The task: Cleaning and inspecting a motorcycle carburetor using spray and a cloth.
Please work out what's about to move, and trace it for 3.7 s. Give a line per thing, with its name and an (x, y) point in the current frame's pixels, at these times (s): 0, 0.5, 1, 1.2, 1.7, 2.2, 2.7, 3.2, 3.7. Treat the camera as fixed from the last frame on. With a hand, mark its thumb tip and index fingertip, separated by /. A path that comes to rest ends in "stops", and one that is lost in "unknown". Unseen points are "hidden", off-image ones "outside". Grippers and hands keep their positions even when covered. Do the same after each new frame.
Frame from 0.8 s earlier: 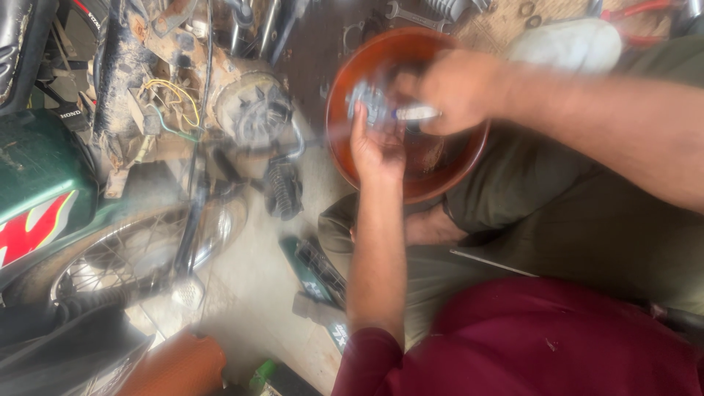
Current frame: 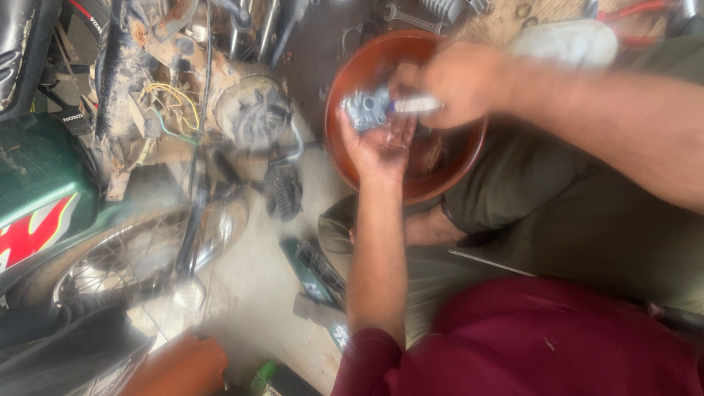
right hand: (431, 120)/(398, 80) (429, 122)/(403, 80) (433, 120)/(398, 75) (431, 125)/(391, 78) (430, 125)/(384, 81) (430, 124)/(391, 82) (427, 125)/(379, 57) (427, 125)/(383, 57) (433, 116)/(394, 63)

